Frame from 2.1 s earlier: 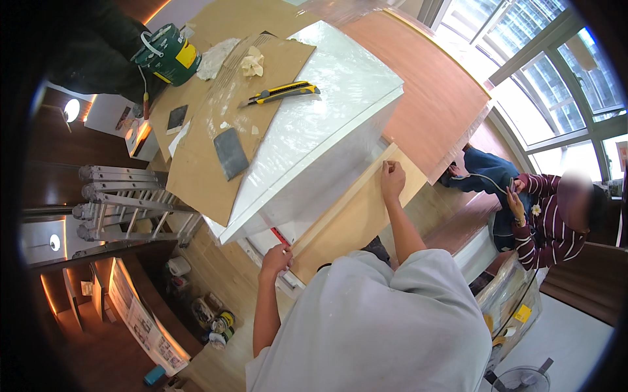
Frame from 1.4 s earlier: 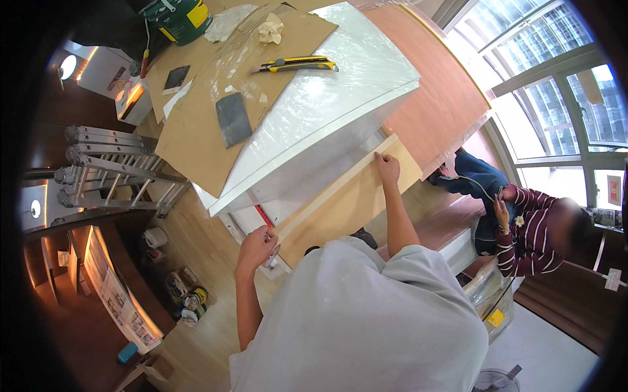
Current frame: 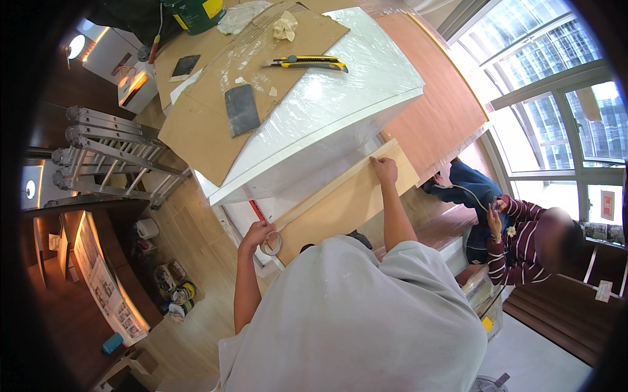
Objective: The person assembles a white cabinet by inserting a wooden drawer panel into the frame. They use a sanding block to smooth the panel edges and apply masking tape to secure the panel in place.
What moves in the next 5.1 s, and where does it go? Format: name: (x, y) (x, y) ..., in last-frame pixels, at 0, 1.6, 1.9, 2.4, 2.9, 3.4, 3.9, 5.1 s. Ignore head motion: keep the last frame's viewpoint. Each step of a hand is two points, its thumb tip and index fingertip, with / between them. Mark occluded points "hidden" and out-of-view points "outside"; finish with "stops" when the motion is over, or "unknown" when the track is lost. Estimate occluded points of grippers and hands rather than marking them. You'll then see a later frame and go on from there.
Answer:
right hand: (371, 158)/(376, 165) (376, 155)/(390, 142) (374, 157)/(392, 147) (341, 189)/(343, 192) (329, 188)/(329, 193) (327, 188)/(327, 194) (326, 188)/(327, 192) (336, 194)/(339, 183)

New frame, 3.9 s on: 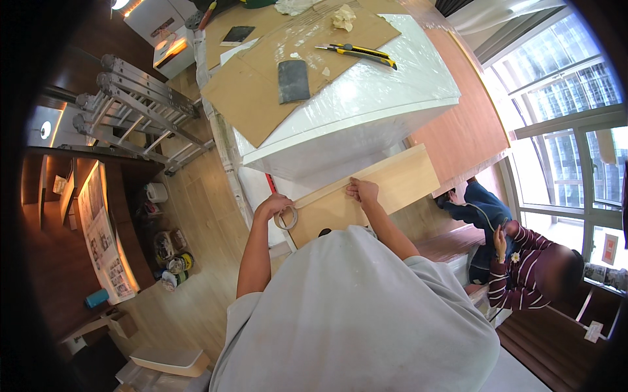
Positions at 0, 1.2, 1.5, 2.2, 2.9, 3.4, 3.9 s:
roll of masking tape: (286, 218) (287, 217) (286, 214) (280, 213) (265, 221) stops
left hand: (293, 204)/(289, 207) (294, 202)/(291, 205) (293, 200)/(290, 203) (285, 211)/(281, 208) (267, 220)/(266, 221) (272, 215)/(266, 220) (272, 216)/(265, 221)
right hand: (350, 178)/(350, 182) (360, 185)/(365, 175) (359, 188)/(360, 175) (360, 189)/(360, 172) (362, 188)/(361, 171) (361, 188)/(362, 170) (357, 191)/(361, 173)

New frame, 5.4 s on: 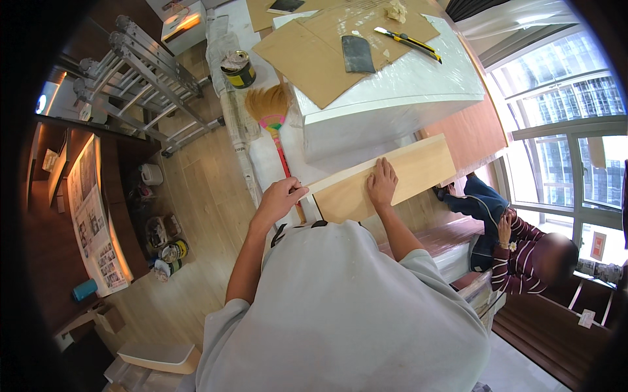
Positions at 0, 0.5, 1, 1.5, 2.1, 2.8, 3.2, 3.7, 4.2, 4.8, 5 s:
right hand: (373, 176)/(381, 160) (373, 176)/(380, 160) (373, 175)/(380, 160) (373, 175)/(381, 159) (350, 191)/(346, 173) (346, 190)/(338, 173) (329, 197)/(315, 184) stops

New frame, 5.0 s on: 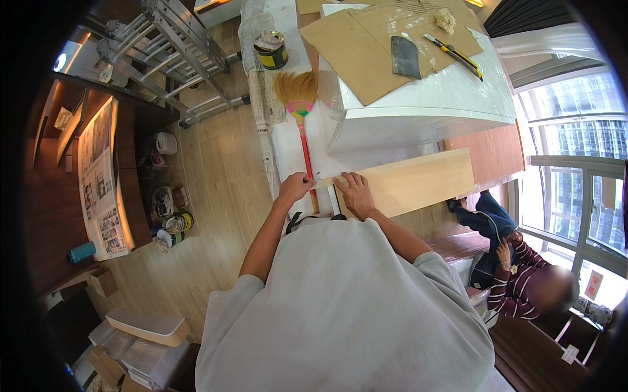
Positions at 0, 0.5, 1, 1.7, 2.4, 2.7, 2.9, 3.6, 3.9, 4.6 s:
roll of masking tape: (313, 185) (312, 185) (312, 185) (314, 185) (297, 186) (292, 185) (296, 183) (307, 187) stops
left hand: (315, 183)/(306, 186) (315, 183)/(307, 185) (316, 183)/(307, 185) (314, 182)/(307, 187) (297, 185)/(290, 182) (292, 187)/(285, 177) (294, 182)/(287, 170) (334, 194)/(319, 181) stops
right hand: (347, 193)/(336, 178) (348, 193)/(337, 178) (347, 196)/(340, 178) (345, 206)/(350, 180) (463, 162)/(470, 160) (462, 154)/(459, 155) (461, 151)/(459, 151) (458, 152)/(459, 150) (460, 166)/(468, 162) (464, 171)/(465, 168)

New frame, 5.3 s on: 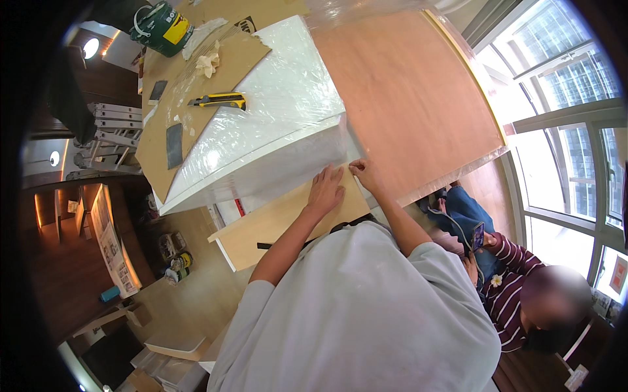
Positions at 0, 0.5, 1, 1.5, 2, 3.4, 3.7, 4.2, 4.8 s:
left hand: (342, 190)/(341, 168) (339, 191)/(343, 166) (342, 192)/(344, 165) (342, 191)/(345, 165) (343, 190)/(344, 165) (337, 204)/(323, 178) (302, 214)/(279, 197) (240, 239)/(220, 239) (239, 243)/(223, 241)
right hand: (350, 168)/(351, 165) (349, 165)/(349, 164) (350, 164)/(352, 163) (350, 164)/(352, 161) (351, 166)/(349, 163) (380, 186)/(385, 185) (380, 176)/(380, 172) (357, 156)/(356, 155) (334, 209)/(337, 201)

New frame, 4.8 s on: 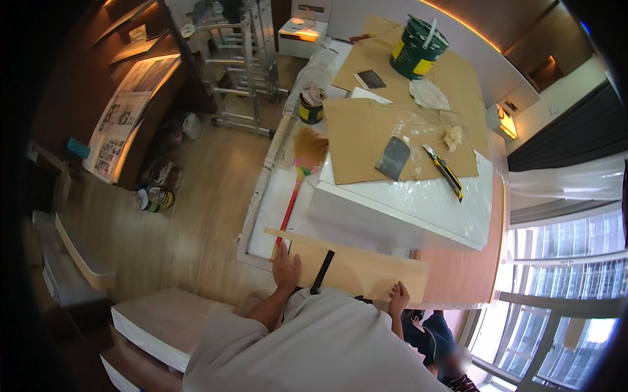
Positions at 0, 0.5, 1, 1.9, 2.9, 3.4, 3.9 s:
left hand: (298, 257)/(282, 243) (297, 254)/(281, 240) (278, 304)/(264, 306) (245, 316)/(245, 318) (236, 328)/(240, 331) (222, 317)/(225, 320) (156, 289)/(158, 290)
right hand: (396, 286)/(398, 281) (395, 264)/(393, 261) (386, 266)/(384, 264) (307, 257)/(307, 262) (292, 197)/(293, 196) (332, 195)/(338, 190) (211, 237)/(214, 235)

